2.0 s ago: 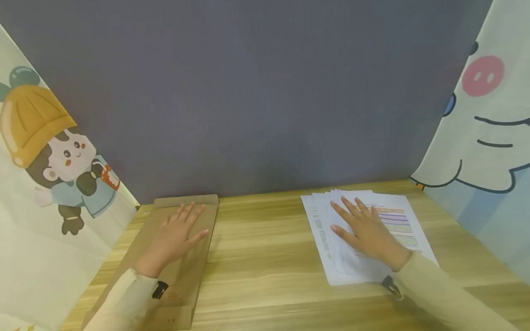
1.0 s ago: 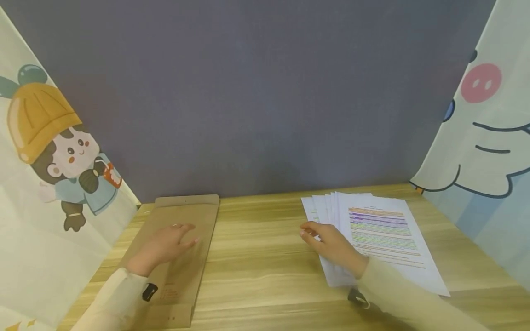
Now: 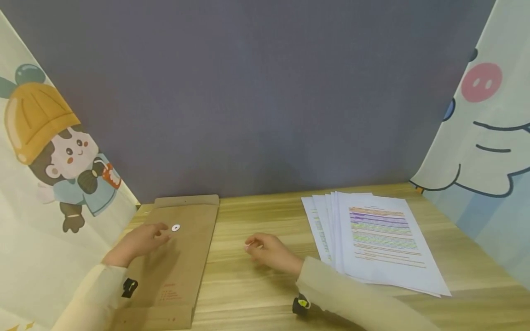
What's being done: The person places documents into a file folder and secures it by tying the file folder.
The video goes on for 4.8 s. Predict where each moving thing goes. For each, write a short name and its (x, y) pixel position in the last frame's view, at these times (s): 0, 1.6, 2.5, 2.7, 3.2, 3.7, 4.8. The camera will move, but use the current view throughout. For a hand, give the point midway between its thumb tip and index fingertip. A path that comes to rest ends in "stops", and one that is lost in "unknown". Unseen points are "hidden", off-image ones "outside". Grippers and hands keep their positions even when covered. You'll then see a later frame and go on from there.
left hand: (169, 234) (134, 243) (127, 248) (128, 247) (127, 250) (131, 250) (134, 248)
right hand: (247, 248) (211, 262) (203, 264) (203, 264) (203, 265) (204, 265) (202, 271)

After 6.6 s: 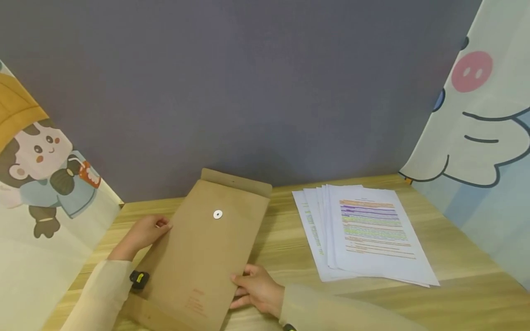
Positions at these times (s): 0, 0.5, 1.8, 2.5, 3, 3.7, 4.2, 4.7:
brown kraft file folder: (204, 251) (214, 252) (235, 248) (245, 240) (249, 238) (254, 230) (252, 230) (248, 233)
left hand: (171, 228) (183, 226) (181, 213) (163, 219) (163, 231) (196, 248) (196, 246) (188, 247)
right hand: (231, 280) (243, 284) (261, 287) (265, 279) (272, 278) (271, 269) (270, 270) (264, 284)

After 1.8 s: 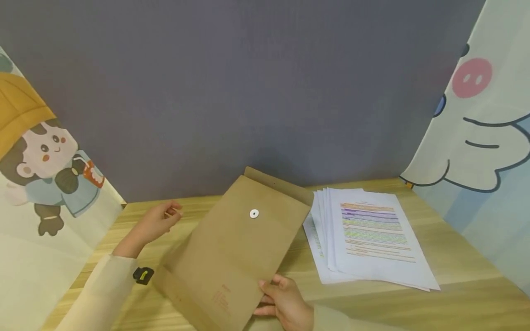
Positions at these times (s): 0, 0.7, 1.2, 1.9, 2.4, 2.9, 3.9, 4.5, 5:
brown kraft file folder: (236, 248) (246, 241) (250, 239) (255, 231) (253, 231) (249, 234) (252, 241) (248, 242) (236, 245)
left hand: (183, 213) (165, 219) (164, 231) (197, 248) (197, 246) (190, 247) (185, 248) (183, 242) (168, 237)
right hand: (262, 288) (266, 280) (272, 279) (271, 270) (270, 271) (265, 285) (322, 204) (321, 213) (308, 226)

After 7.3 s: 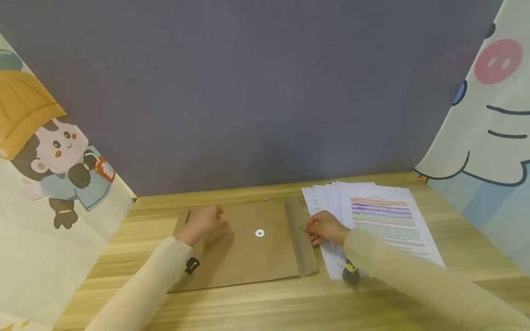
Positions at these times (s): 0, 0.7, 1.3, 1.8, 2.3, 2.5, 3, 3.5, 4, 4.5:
left hand: (224, 219) (279, 222) (297, 228) (298, 234) (295, 231) (293, 231) (289, 227) (287, 223) (287, 223) unknown

